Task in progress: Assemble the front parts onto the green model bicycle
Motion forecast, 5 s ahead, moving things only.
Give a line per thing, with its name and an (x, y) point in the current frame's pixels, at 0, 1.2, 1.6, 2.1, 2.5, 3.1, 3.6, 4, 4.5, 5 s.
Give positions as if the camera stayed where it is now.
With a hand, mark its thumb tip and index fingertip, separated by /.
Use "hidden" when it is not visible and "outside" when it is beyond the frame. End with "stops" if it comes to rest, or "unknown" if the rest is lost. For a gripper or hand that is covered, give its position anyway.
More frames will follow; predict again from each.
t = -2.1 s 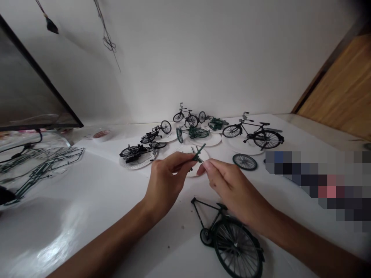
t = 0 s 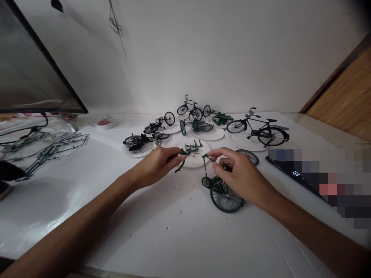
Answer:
green model bicycle frame with rear wheel: (220, 184) (216, 182) (215, 183) (214, 181) (208, 191) (194, 207) (161, 211) (170, 196) (178, 200) (179, 200)
green front fork with mudguard: (183, 157) (185, 161) (185, 160) (185, 159) (188, 161) (187, 166) (185, 164) (182, 162) (179, 160) (179, 161)
left hand: (185, 157)/(174, 166) (188, 160)/(175, 171) (188, 161)/(176, 172) (188, 159)/(177, 171) (192, 158)/(181, 171) (202, 166)/(196, 172) (187, 174)/(182, 175) (188, 161)/(182, 166) (194, 164)/(189, 169) (194, 164)/(189, 168)
right hand: (212, 163)/(206, 155) (211, 160)/(204, 154) (209, 161)/(202, 155) (211, 159)/(203, 153) (203, 161)/(198, 160) (204, 170)/(203, 183) (193, 144)/(189, 143) (204, 142)/(200, 143) (203, 160)/(196, 159) (200, 159)/(191, 158)

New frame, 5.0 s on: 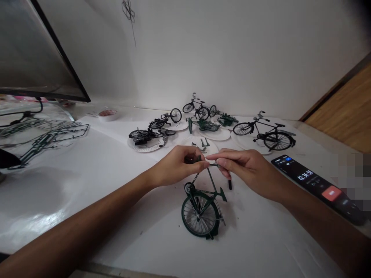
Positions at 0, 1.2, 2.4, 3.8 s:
green model bicycle frame with rear wheel: (203, 201) (206, 197) (203, 202) (216, 193)
small silver fitting: (217, 162) (216, 160) (213, 164) (215, 153)
left hand: (212, 165)/(204, 168) (210, 158)/(203, 165) (213, 165)/(204, 170) (208, 156)/(196, 168)
right hand: (217, 160)/(205, 158) (218, 154)/(207, 154) (214, 163)/(213, 161) (216, 156)/(210, 158)

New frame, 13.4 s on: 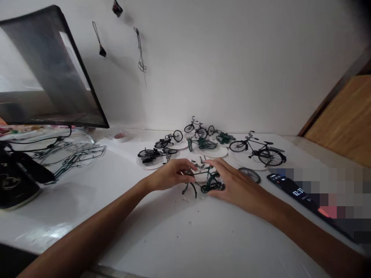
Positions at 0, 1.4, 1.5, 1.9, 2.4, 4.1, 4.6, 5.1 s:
green model bicycle frame with rear wheel: (211, 182) (217, 213) (214, 214) (213, 212) (231, 227) (257, 176) (223, 209) (228, 210)
green front fork with mudguard: (189, 182) (200, 178) (199, 179) (198, 178) (202, 196) (262, 148) (211, 176) (213, 180)
green spoked model wheel: (249, 175) (249, 175) (249, 175) (249, 175) (249, 175) hidden (198, 167) (196, 171)
small silver fitting: hidden (211, 174) (211, 175) (212, 174) (207, 186) hidden hidden hidden
left hand: (197, 179)/(197, 172) (205, 183)/(204, 174) (205, 184)/(204, 175) (202, 182)/(202, 172) (188, 166)/(189, 165) unknown
right hand: (209, 191)/(204, 163) (209, 177)/(210, 186) (208, 178)/(210, 189) (210, 177)/(207, 186) (207, 188)/(204, 192) (258, 146)/(257, 149) (217, 171)/(213, 176) (216, 174)/(211, 174)

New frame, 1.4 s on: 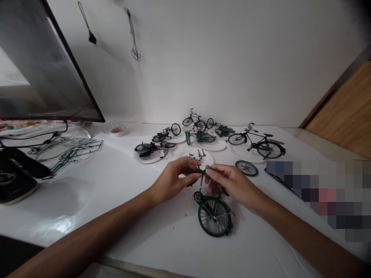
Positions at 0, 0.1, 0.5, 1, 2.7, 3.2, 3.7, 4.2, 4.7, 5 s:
green model bicycle frame with rear wheel: (213, 205) (210, 206) (209, 204) (226, 218) (255, 168) (218, 201) (224, 201) (224, 203) (226, 206) (229, 218)
green front fork with mudguard: (196, 171) (195, 172) (194, 171) (198, 189) (261, 140) (208, 169) (209, 173) (209, 175) (208, 176) (204, 190)
green spoked model wheel: (246, 168) (246, 168) (246, 168) (246, 168) hidden (195, 160) (192, 164) (194, 167) (187, 170) (171, 181)
small silver fitting: (208, 167) (207, 168) (208, 167) (203, 179) hidden hidden hidden hidden hidden hidden
left hand: (201, 176)/(201, 167) (200, 177)/(201, 168) (198, 175)/(198, 165) (184, 159)/(185, 158) unknown
right hand: (205, 170)/(206, 178) (205, 171)/(207, 181) (206, 170)/(203, 179) (202, 181)/(200, 185) (257, 138)/(255, 141) (214, 164)/(209, 168) (212, 167)/(208, 167) (211, 168)/(208, 169) (212, 170)/(209, 173) (206, 182)/(203, 183)

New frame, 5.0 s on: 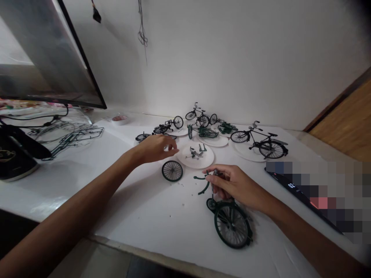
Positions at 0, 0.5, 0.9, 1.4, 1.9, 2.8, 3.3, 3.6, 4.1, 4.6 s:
green model bicycle frame with rear wheel: (227, 212) (226, 214) (226, 214) (215, 200) (218, 200) stops
green front fork with mudguard: (203, 183) (197, 190) (197, 190) (205, 174) (208, 174) (208, 173) hidden hidden hidden hidden
left hand: (177, 152)/(176, 153) (188, 153)/(186, 150) (193, 153)/(192, 154) (198, 179)/(202, 179) (204, 185)/(209, 183) (207, 187)/(208, 187) (208, 190)/(208, 191) (205, 190)/(206, 192) (205, 191)/(207, 191) (209, 192)/(208, 190)
right hand: (206, 175)/(203, 176) (205, 173)/(204, 169) (212, 195)/(226, 198) (213, 183)/(228, 192) (215, 181)/(230, 191) (216, 180)/(230, 191) (208, 157)/(206, 160) (200, 156)/(199, 162) (202, 155)/(197, 158) (201, 155)/(195, 158)

